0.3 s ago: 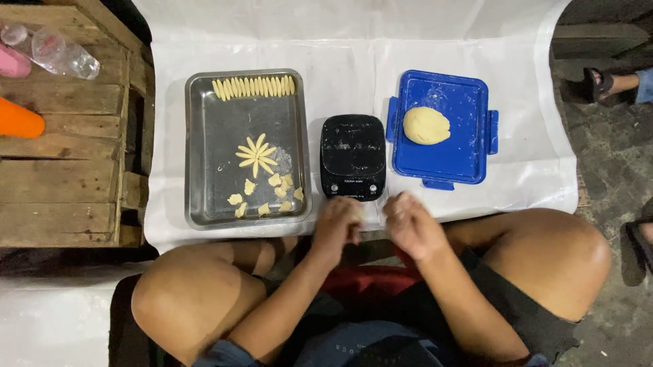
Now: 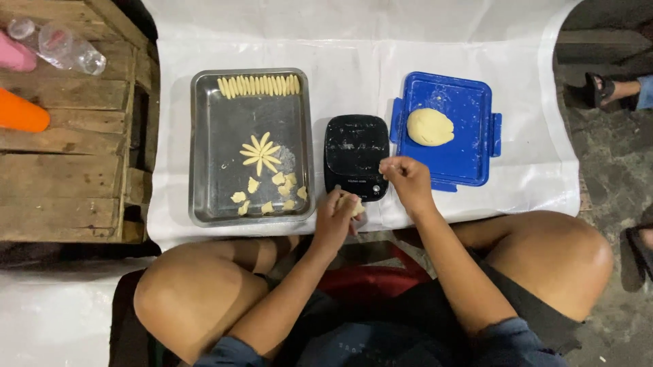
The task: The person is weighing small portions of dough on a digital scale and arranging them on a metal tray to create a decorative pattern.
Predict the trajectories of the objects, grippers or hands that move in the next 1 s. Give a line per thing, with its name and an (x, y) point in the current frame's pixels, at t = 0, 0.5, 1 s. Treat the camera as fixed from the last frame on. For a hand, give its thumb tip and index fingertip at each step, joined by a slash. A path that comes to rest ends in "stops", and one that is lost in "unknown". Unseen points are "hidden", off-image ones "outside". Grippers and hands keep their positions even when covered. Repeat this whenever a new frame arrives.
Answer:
small dough piece: hidden (371, 147) (356, 156)
palm-sized dough lump: (354, 207) (358, 211) (364, 218)
left hand: (356, 196)/(357, 201) (358, 199)/(362, 205) (374, 215)/(372, 219)
right hand: (383, 167)/(383, 162) (392, 169)/(393, 164) (356, 156)/(358, 153)

